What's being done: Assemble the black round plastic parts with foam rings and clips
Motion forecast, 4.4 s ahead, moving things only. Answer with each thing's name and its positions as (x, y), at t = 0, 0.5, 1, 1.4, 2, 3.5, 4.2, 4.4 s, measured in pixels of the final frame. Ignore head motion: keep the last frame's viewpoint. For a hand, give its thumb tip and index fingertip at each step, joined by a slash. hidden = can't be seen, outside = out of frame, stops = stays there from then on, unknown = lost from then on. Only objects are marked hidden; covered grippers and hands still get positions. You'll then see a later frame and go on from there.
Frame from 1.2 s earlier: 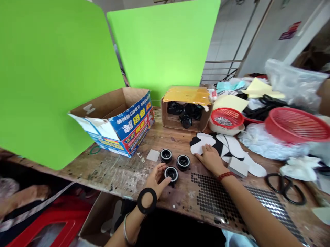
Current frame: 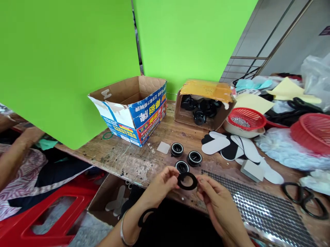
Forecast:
black round plastic part with silver rim: (182, 167) (182, 167) (183, 172) (182, 179) (182, 180) (153, 154) stops
black round plastic part with silver rim: (194, 158) (194, 158) (194, 158) (194, 158) (194, 158) (195, 158) (185, 179) (185, 179)
black foam ring: (187, 181) (186, 190) (195, 179) (184, 180) (182, 178) (153, 152) (150, 153) (150, 153)
black foam ring: (148, 218) (150, 215) (151, 213) (152, 212) (151, 209) (135, 176) (156, 191) (153, 201)
left hand: (178, 175)/(177, 174) (190, 189)/(185, 185) (186, 167)/(177, 168) (180, 175)/(174, 181) (177, 173)/(174, 178) (155, 150)/(151, 150) (164, 147)/(160, 156) (168, 148)/(162, 157)
right hand: (198, 178)/(192, 184) (194, 184)/(196, 191) (200, 182)/(203, 187) (192, 180)/(190, 182) (189, 176)/(191, 182) (197, 165)/(194, 159) (167, 192)/(164, 195) (160, 198)/(148, 190)

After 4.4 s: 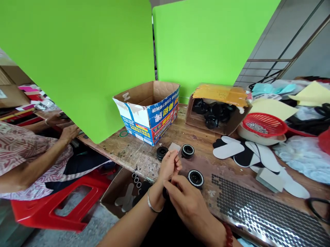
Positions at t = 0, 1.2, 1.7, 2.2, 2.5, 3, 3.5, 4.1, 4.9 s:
black round plastic part with silver rim: (195, 179) (195, 179) (195, 179) (191, 176) (190, 176) (190, 176) (189, 176) (190, 177) (162, 149)
black foam ring: (166, 193) hidden (176, 198) (205, 180) (193, 175) (190, 174) (190, 174) (191, 174) (162, 147)
left hand: (180, 147)/(174, 155) (186, 156)/(176, 164) (179, 153)/(174, 159) (194, 187)/(198, 170) (184, 178)/(180, 168) (186, 171)/(182, 177) (187, 171)/(182, 177) (191, 171)/(189, 172) (162, 147)/(155, 143)
right hand: (173, 191)/(162, 182) (167, 195)/(171, 197) (179, 211)/(180, 216) (212, 176)/(213, 185) (199, 174)/(199, 180) (196, 173)/(196, 176) (196, 173)/(196, 179) (188, 166)/(193, 171) (220, 160)/(218, 156)

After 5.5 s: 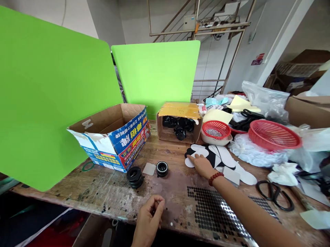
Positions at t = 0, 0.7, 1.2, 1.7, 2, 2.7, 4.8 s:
oval black foam sheet with white backing: (196, 157) (166, 176) (159, 193) (162, 184) (160, 183) (167, 211) (157, 207)
black foam ring: hidden hidden hidden (161, 202) (154, 237) (150, 221) (139, 211)
left hand: (165, 200)/(164, 205) (165, 191)/(171, 186) (161, 185)/(163, 195) (163, 185)/(161, 193) (163, 180)/(161, 186) (173, 201)/(173, 210) (163, 193)/(163, 189)
right hand: (196, 162)/(189, 158) (183, 192)/(173, 189) (166, 190)/(162, 189) (170, 194)/(165, 198) (168, 220)/(161, 231) (170, 194)/(168, 201) (167, 198)/(162, 194)

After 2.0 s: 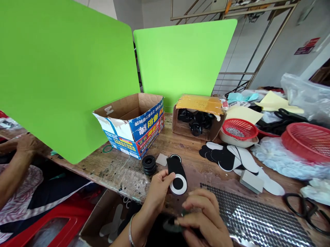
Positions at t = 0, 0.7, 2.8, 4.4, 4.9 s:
black round plastic part with silver rim: (175, 157) (175, 157) (175, 157) (171, 184) (176, 187)
oval black foam sheet with white backing: (177, 175) (183, 204) (173, 197) hidden hidden
black foam ring: (173, 225) (165, 209) (155, 197) hidden (140, 199)
black foam ring: hidden hidden (141, 226) hidden (122, 230)
black foam ring: hidden hidden hidden (171, 185) (174, 194)
left hand: (180, 173)/(176, 178) (190, 195)/(188, 203) (181, 185)/(179, 182) unknown
right hand: (187, 213)/(180, 222) (186, 188)/(183, 194) (183, 191)/(178, 186) (174, 177)/(179, 191) (184, 204)/(178, 201)

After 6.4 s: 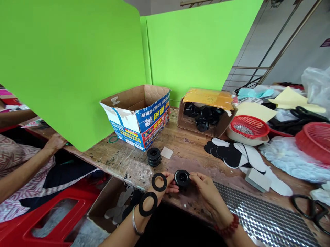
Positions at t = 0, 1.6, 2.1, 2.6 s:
right hand: (188, 175)/(188, 178) (187, 176)/(191, 182) (176, 170)/(185, 173) (180, 187)/(179, 176)

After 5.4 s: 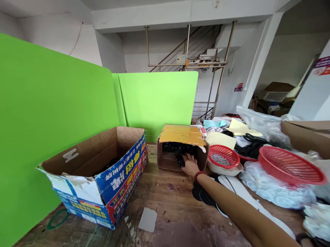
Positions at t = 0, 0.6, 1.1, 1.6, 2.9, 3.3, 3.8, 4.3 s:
black round plastic part with clip: hidden (174, 167) (168, 196) outside outside (164, 220) (165, 207) (165, 207)
black round plastic part with clip: hidden (180, 176) (175, 210) (172, 225) (186, 234) outside outside outside
right hand: (183, 167)/(181, 156) (176, 176)/(172, 164) (175, 209)/(171, 190) (176, 238)/(178, 231) outside/(194, 246) outside/(196, 244) outside outside

